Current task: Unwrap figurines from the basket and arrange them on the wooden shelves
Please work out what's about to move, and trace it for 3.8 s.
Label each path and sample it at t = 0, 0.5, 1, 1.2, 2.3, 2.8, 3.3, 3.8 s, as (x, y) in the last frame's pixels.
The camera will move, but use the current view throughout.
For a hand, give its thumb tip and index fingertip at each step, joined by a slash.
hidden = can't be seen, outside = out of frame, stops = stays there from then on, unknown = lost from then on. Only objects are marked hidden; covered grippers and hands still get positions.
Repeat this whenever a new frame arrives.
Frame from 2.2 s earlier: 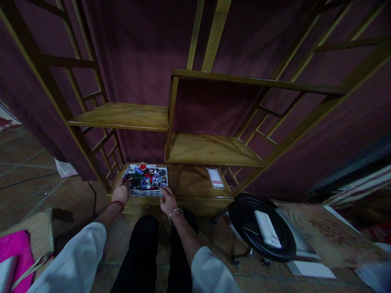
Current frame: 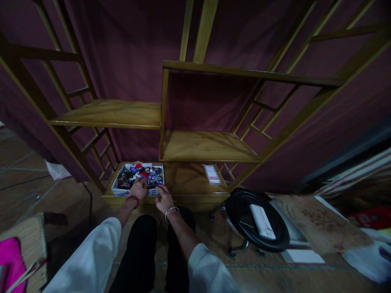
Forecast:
left hand: (145, 184)/(147, 181) (151, 185)/(151, 178) (151, 185)/(154, 180) (153, 184)/(155, 180) (141, 174)/(140, 173) (133, 175)/(133, 174) unknown

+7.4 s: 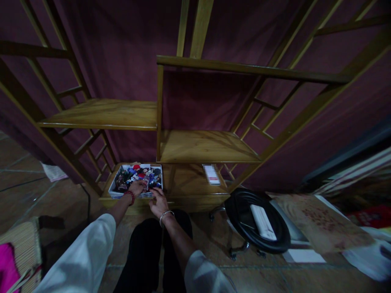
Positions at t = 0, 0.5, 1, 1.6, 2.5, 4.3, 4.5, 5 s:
right hand: (151, 201)/(149, 190) (151, 201)/(149, 190) (151, 201)/(149, 190) (152, 201)/(149, 190) (152, 201)/(149, 190) (156, 201)/(152, 192) (155, 198)/(153, 188) (154, 192)/(152, 186)

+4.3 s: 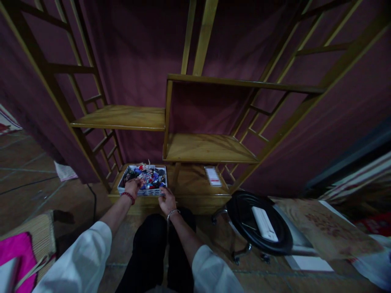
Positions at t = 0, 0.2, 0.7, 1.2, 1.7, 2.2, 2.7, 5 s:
translucent silvery figurine: (145, 177) (144, 179) (145, 181) (145, 181) (152, 182) (153, 185) (153, 193) (164, 208)
left hand: (142, 182)/(141, 180) (141, 184)/(140, 182) (140, 185)/(140, 184) (139, 180)/(141, 179) (145, 184)/(144, 182) (147, 186)/(146, 185) (147, 197)/(147, 195) (165, 217)/(161, 212)
right hand: (161, 197)/(158, 189) (160, 194)/(159, 185) (159, 189)/(158, 183) (157, 190)/(156, 183) (158, 188)/(157, 180) (158, 184)/(157, 179) (158, 193)/(157, 191) (166, 210)/(165, 209)

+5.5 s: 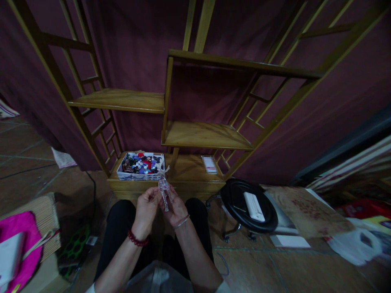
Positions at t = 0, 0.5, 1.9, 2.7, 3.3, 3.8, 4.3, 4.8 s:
translucent silvery figurine: (163, 186) (158, 184) (162, 180) (161, 178) (158, 177) stops
left hand: (166, 192)/(164, 191) (160, 189)/(159, 187) (162, 191)/(162, 191) (157, 188)/(160, 186) (153, 187)/(156, 186) (154, 188)/(154, 180) (157, 185)/(155, 182) (152, 184)/(153, 185)

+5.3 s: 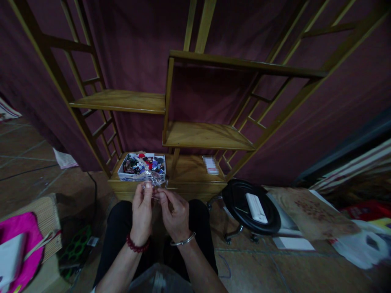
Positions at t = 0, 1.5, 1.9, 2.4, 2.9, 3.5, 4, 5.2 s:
translucent silvery figurine: (156, 179) (158, 184) (159, 183) (160, 182) (161, 182) (164, 180) (162, 180) (160, 183)
left hand: (151, 185)/(153, 186) (151, 186)/(152, 187) (155, 188)/(156, 188) (157, 188)/(157, 186) (160, 190)/(156, 181) stops
right hand: (162, 196)/(156, 191) (172, 190)/(169, 188) (169, 190)/(166, 188) (169, 190)/(167, 191) (171, 190)/(169, 190) (172, 190)/(171, 189) (171, 192)/(170, 190) (167, 196)/(168, 181)

